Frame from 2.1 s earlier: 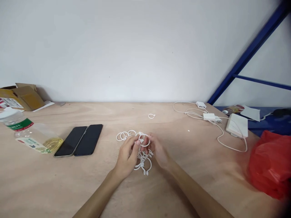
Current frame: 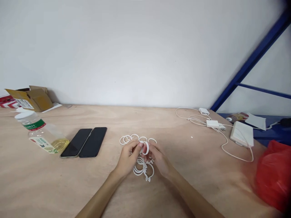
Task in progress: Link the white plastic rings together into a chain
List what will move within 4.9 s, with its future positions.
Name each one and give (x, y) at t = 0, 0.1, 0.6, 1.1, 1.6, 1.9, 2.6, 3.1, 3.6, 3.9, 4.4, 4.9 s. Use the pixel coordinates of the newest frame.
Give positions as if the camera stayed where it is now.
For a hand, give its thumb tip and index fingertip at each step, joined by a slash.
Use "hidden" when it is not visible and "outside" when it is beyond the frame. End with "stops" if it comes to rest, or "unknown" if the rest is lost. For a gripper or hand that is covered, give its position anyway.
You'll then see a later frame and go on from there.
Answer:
white plastic ring: (145, 148) (143, 147) (148, 151) (149, 157) hidden hidden hidden hidden hidden hidden hidden hidden
pile of white plastic rings: (141, 154) (141, 154) (141, 154) (141, 154) (141, 154) (141, 154) (145, 145) (156, 129) stops
dark blue-black smartphone: (93, 142) (93, 142) (93, 142) (93, 142) (93, 142) (93, 142) (93, 142) (93, 142) (93, 142) (94, 141) (104, 143) (102, 142)
left hand: (142, 142)/(144, 153) (143, 144)/(144, 153) (147, 146)/(149, 155) (144, 157)/(147, 160) (126, 187)/(123, 158) (126, 188)/(122, 159) (145, 160)/(131, 134) (157, 138)/(144, 121) (112, 143)/(106, 134) (105, 144)/(100, 137) (107, 146)/(104, 138) (110, 137)/(101, 128)
right hand: (147, 141)/(144, 153) (149, 139)/(145, 152) (150, 143)/(155, 155) (152, 155)/(153, 161) (164, 191)/(167, 161) unknown

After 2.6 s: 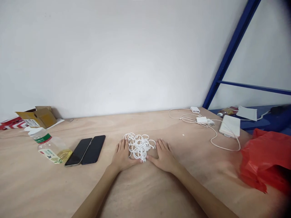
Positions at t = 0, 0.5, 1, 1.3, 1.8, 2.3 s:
pile of white plastic rings: (140, 147) (150, 131) stops
dark blue-black smartphone: (94, 150) (94, 150) (94, 150) (95, 148) (103, 149) (102, 149)
left hand: (141, 160)/(127, 139) (151, 139)/(139, 126) (110, 148)/(104, 141) (104, 150)/(100, 145) (106, 152)/(103, 145) (109, 143)/(100, 136)
right hand: (148, 156)/(156, 140) (159, 141)/(165, 133) (163, 140)/(165, 133) stops

